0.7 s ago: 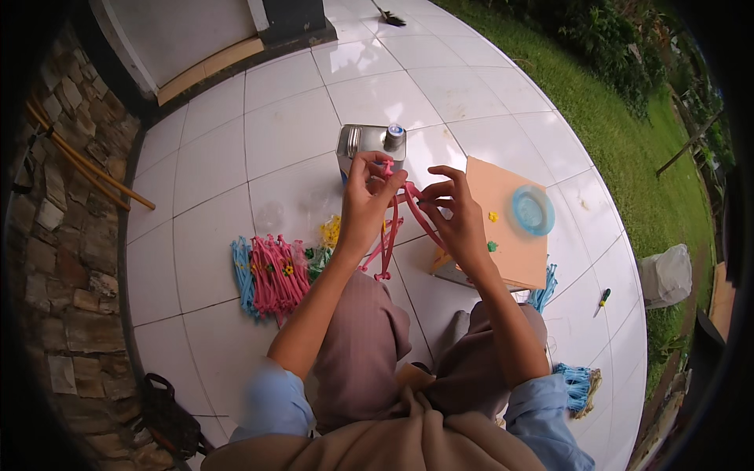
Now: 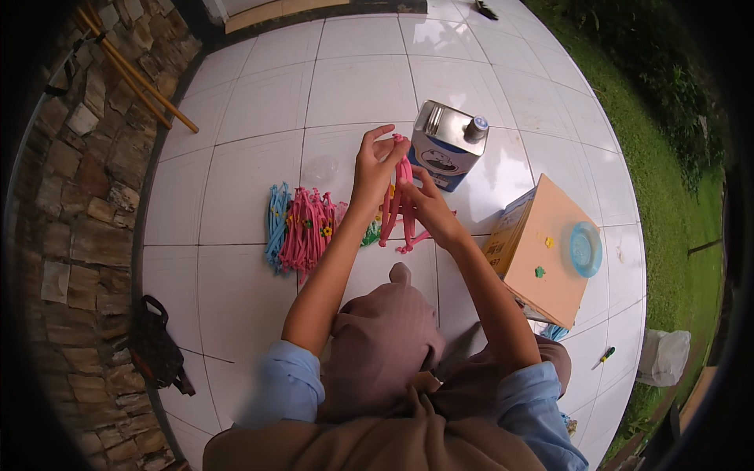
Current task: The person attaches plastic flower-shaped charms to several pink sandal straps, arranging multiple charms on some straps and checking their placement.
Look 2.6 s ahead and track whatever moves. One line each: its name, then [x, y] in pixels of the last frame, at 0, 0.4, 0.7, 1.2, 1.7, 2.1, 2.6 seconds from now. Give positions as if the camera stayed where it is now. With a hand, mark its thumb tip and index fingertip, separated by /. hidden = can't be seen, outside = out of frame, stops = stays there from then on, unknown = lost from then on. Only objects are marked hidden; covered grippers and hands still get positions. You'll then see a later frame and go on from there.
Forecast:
bunch of pink sandal straps: [401, 192] [318, 231] hidden hidden hidden hidden hidden
pair of pink sandal straps: [416, 239] [416, 239] [416, 239] [440, 222] [478, 194] [542, 245] [546, 283]
left hand: [404, 145]/[395, 130] [307, 228]/[297, 215] [336, 224]/[331, 209] [430, 227]/[433, 214] [472, 180]/[482, 167] [508, 196]/[566, 213] [522, 237]/[537, 230]
right hand: [402, 178]/[399, 170] [324, 226]/[331, 206] [395, 212]/[395, 197] [441, 234]/[458, 224] [486, 187]/[501, 163] [537, 203]/[538, 159] [552, 250]/[545, 200]

